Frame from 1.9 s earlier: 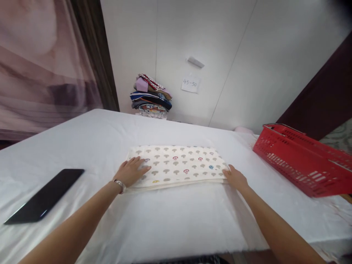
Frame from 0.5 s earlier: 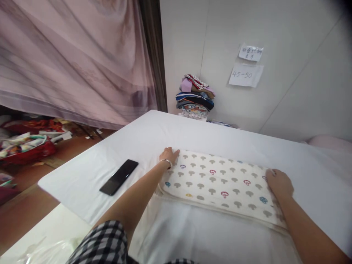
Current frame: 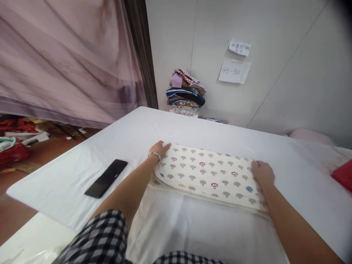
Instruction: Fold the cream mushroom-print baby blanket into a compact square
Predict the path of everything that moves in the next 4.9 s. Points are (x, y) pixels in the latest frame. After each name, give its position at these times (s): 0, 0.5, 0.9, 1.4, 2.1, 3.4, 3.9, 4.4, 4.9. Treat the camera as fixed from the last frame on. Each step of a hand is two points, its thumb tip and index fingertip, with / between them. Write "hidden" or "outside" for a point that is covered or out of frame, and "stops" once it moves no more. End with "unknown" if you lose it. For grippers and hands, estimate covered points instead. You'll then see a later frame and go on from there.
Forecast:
cream mushroom-print baby blanket: (207, 175) (215, 177) (213, 175) (211, 174) (202, 171) (202, 171) (203, 170) (212, 172) (215, 177)
left hand: (170, 142)/(164, 142) (177, 185)/(176, 169) (175, 184)/(174, 168) (159, 164)/(156, 160) (163, 163)/(158, 157) (278, 203)/(271, 202) (280, 212)/(278, 209) (256, 210)/(257, 207) (184, 189)/(186, 184)
right hand: (255, 162)/(256, 163) (251, 162)/(258, 158) (243, 178)/(244, 169) (251, 174)/(253, 167) (284, 205)/(279, 198) (286, 212)/(281, 203) (290, 211)/(282, 201) (287, 216)/(280, 206) (284, 216)/(282, 206)

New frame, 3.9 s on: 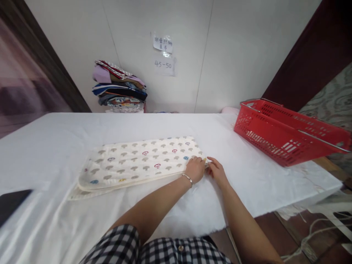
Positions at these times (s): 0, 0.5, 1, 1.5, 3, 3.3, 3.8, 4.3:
cream mushroom-print baby blanket: (144, 161) (155, 160) (156, 163) (153, 163) (147, 163) (144, 165) (150, 164) (156, 163)
left hand: (205, 166)/(205, 165) (191, 172)/(193, 170) (124, 187)/(127, 181) (85, 200)/(96, 190) (120, 174)/(113, 164) (119, 174)/(113, 165) (120, 174)/(114, 164) (125, 156)/(120, 148)
right hand: (208, 162)/(206, 159) (207, 166)/(206, 162) (207, 167)/(208, 162) (206, 167)/(207, 164) (145, 153)/(149, 145) (165, 145)/(169, 138) (182, 146)/(186, 140) (183, 146)/(187, 141)

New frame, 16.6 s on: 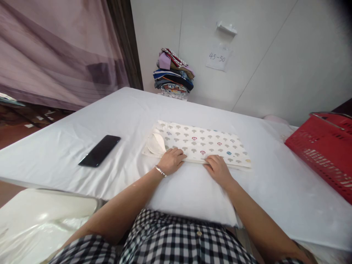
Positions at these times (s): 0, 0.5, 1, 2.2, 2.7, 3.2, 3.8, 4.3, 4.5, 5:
left hand: (182, 161)/(186, 158) (183, 156)/(185, 154) (180, 154)/(184, 152) (161, 147)/(168, 144) (158, 150)/(167, 148) (162, 155)/(174, 150) (167, 159)/(176, 154) stops
right hand: (205, 165)/(205, 163) (208, 162)/(205, 161) (208, 159)/(206, 157) (208, 159)/(203, 156) (206, 160)/(202, 157) (208, 161)/(201, 156) (190, 138)/(187, 141) (180, 138)/(177, 134) (180, 138)/(178, 131) (172, 137)/(171, 130)

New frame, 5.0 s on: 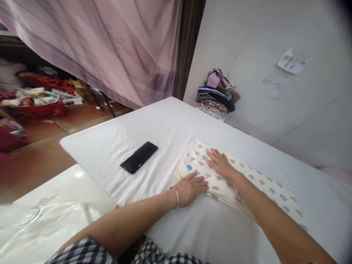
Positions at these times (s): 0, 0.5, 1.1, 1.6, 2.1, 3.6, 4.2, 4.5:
cream mushroom-print baby blanket: (231, 182) (226, 179) (232, 179) (236, 182) (236, 181) (238, 183) (235, 182) (235, 181)
left hand: (198, 193)/(209, 189) (196, 188)/(208, 186) (195, 186)/(207, 185) (226, 199)/(228, 197) (234, 200)/(233, 198) (238, 202)/(234, 200) (244, 209)/(243, 203) (246, 206)/(244, 204)
right hand: (207, 162)/(206, 152) (224, 167)/(219, 160) (241, 188)/(239, 176) (259, 219)/(253, 210) (257, 218)/(251, 209) (263, 218)/(253, 216) (257, 215)/(251, 211) (275, 226)/(266, 215)

